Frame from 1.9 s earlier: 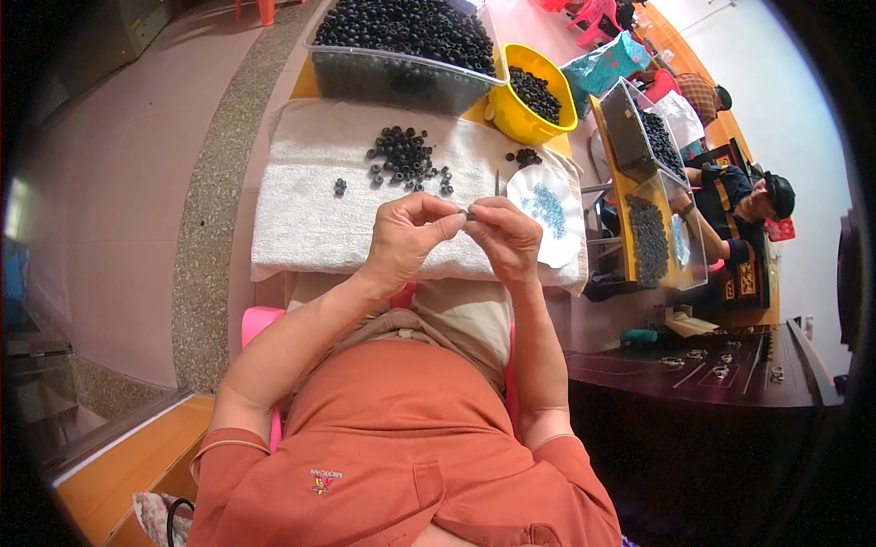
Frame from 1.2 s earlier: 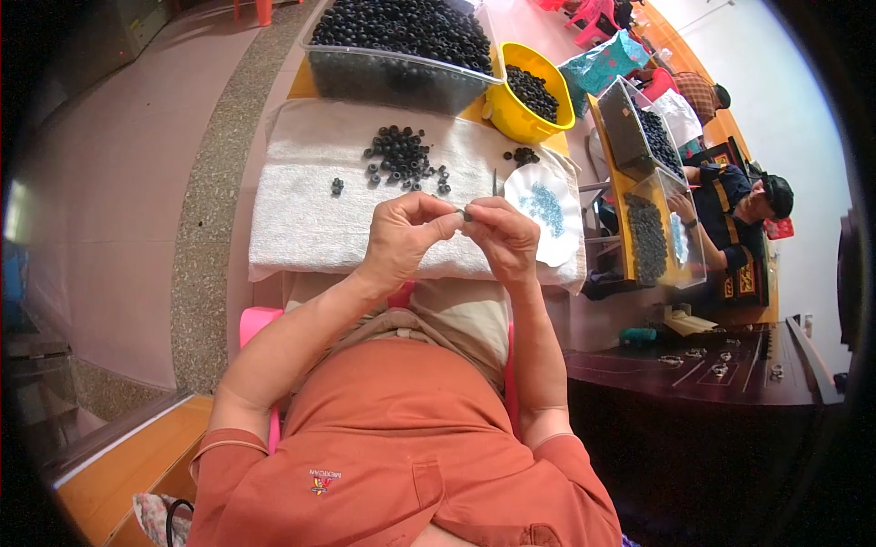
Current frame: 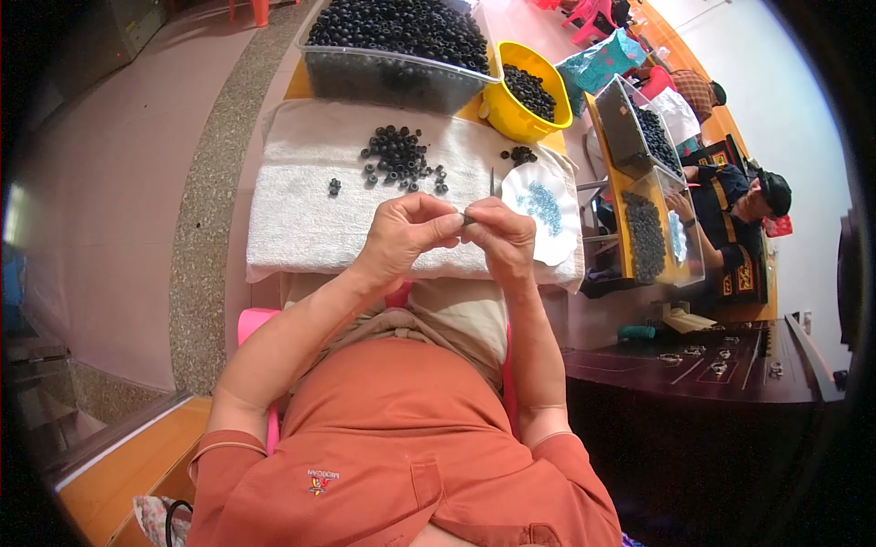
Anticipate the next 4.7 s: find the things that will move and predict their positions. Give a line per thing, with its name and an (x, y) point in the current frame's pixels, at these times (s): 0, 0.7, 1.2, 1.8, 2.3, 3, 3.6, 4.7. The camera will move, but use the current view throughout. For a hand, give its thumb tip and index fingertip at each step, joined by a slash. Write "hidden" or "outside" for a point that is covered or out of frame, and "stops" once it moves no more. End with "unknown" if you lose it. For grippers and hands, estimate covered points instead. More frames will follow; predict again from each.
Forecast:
small black plastic cap: (465, 219) (459, 214) (457, 214) stops
left hand: (455, 218)/(454, 217) (448, 215)/(448, 212) (449, 216)/(447, 213) (445, 211)/(444, 209) (439, 209)/(439, 206) (443, 213)/(439, 212) (443, 215)/(440, 211) (444, 216)/(447, 211)
right hand: (466, 234)/(467, 215) (463, 224)/(462, 208) (463, 225)/(464, 211) (458, 221)/(461, 211) (453, 221)/(457, 211) stops

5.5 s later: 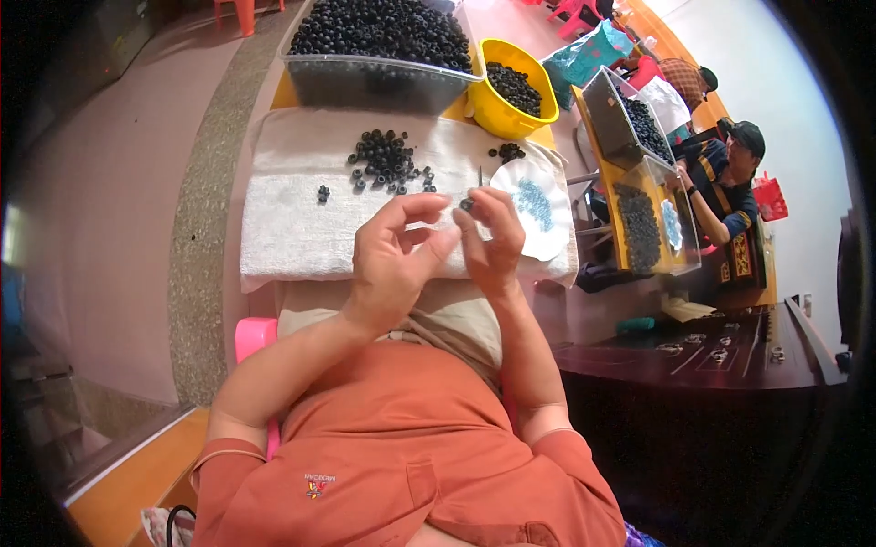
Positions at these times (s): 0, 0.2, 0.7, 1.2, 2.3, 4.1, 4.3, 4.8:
small black plastic cap: (467, 204) (493, 197) (493, 209) (569, 99) hidden hidden hidden hidden
small black plastic cap: hidden hidden hidden hidden hidden (399, 187) (404, 189) (409, 211)
left hand: (449, 237)/(446, 213) (472, 439)/(481, 403) (425, 542)/(418, 529) (435, 221)/(428, 223) (376, 193)/(376, 182) unknown
right hand: (459, 214)/(473, 194) (482, 210)/(498, 190) (484, 220)/(496, 200) (555, 103)/(569, 92) (436, 196)/(434, 186) (409, 196)/(404, 185) (410, 198)/(406, 186) (407, 222)/(412, 204)

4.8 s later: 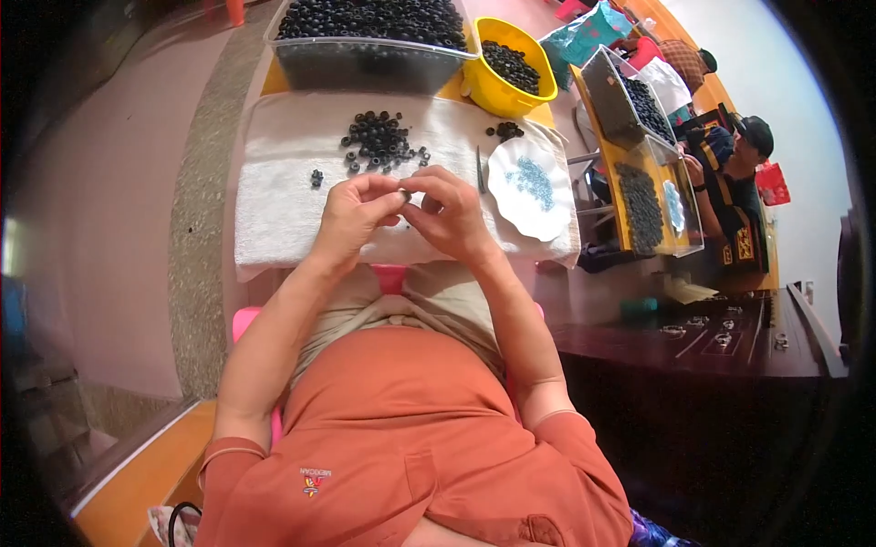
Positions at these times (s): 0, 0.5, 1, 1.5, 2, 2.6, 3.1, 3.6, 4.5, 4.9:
left hand: (399, 194)/(400, 188) (405, 202)/(399, 195) (408, 205)/(404, 199) (408, 200)/(409, 197) stops
right hand: (403, 205)/(408, 187) (406, 216)/(416, 199) (409, 220)/(418, 204) (531, 183)/(529, 177) (527, 186)/(524, 181) (522, 189)/(523, 187) (518, 184)/(517, 177) (519, 184)/(515, 177) (521, 190)/(521, 183) (523, 192)/(526, 186)

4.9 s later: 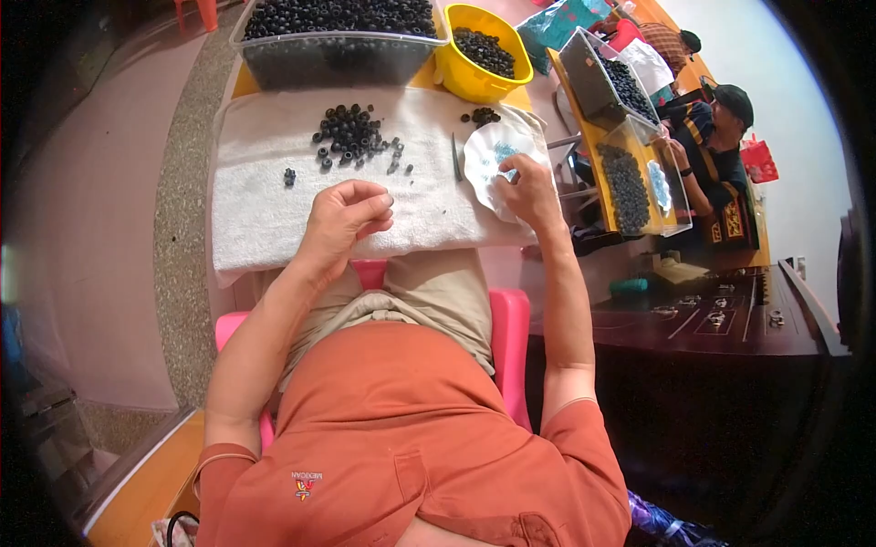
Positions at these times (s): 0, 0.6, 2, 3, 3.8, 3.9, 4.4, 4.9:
small black plastic cap: (390, 200) (394, 202) (416, 227) (393, 196) stops
left hand: (386, 198)/(386, 196) (391, 200)/(390, 198) (410, 226)/(407, 219) (387, 192)/(381, 191) stops
right hand: (503, 178)/(505, 172) (494, 174)/(493, 167) (423, 228)/(418, 227) (420, 173)/(419, 159) (425, 161)/(420, 153) (426, 161)/(421, 153) (434, 159)/(424, 155) (426, 164)/(418, 160)

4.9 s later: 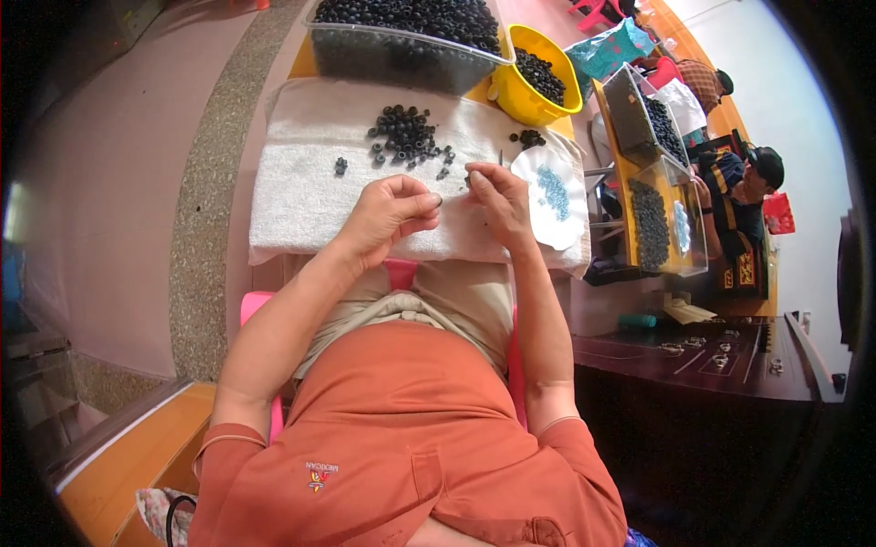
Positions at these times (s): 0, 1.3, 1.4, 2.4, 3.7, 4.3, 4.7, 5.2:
tiny dark plastic insert: (468, 179) hidden hidden (449, 199) hidden hidden hidden hidden
right hand: (473, 176)/(466, 170) (467, 193)/(463, 186) (468, 192)/(464, 186) (456, 198)/(450, 193) (432, 215)/(440, 187) (436, 210)/(444, 188) (439, 208)/(448, 188) (445, 204)/(456, 184)

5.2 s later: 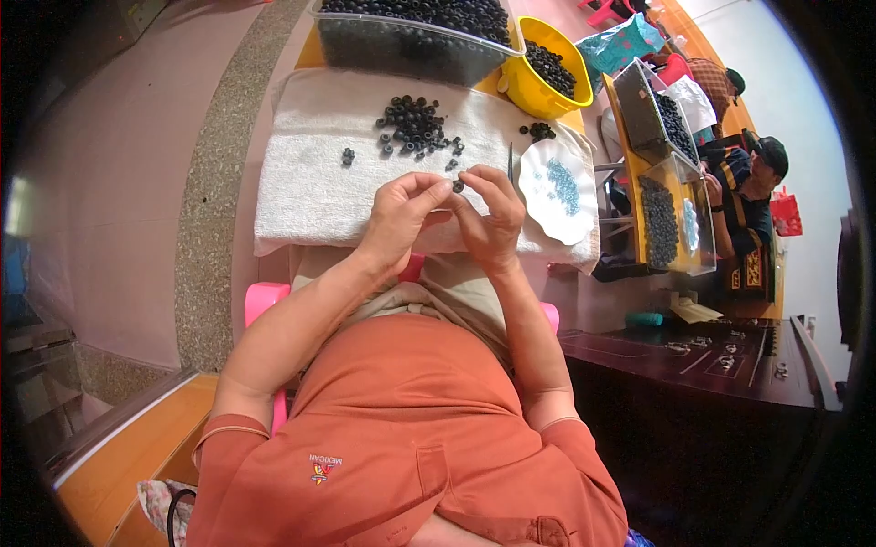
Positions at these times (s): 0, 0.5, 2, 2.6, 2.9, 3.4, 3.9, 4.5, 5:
small black plastic cap: (458, 186) (464, 185) (575, 118) hidden hidden hidden hidden hidden hidden
left hand: (444, 185)/(449, 186) (445, 186)/(449, 187) (439, 187)/(441, 186) (435, 178)/(436, 177) (434, 184)/(435, 181) (433, 183)/(434, 181) (432, 182)/(432, 179) (403, 159)/(397, 153) (410, 157)/(410, 155)
right hand: (454, 196)/(465, 176) (458, 194)/(472, 175) (564, 121)/(578, 109) (576, 102)/(578, 100) (553, 137)/(553, 132) (477, 155)/(471, 141) (437, 146)/(434, 132) (414, 159)/(417, 150) (428, 171)/(432, 155)

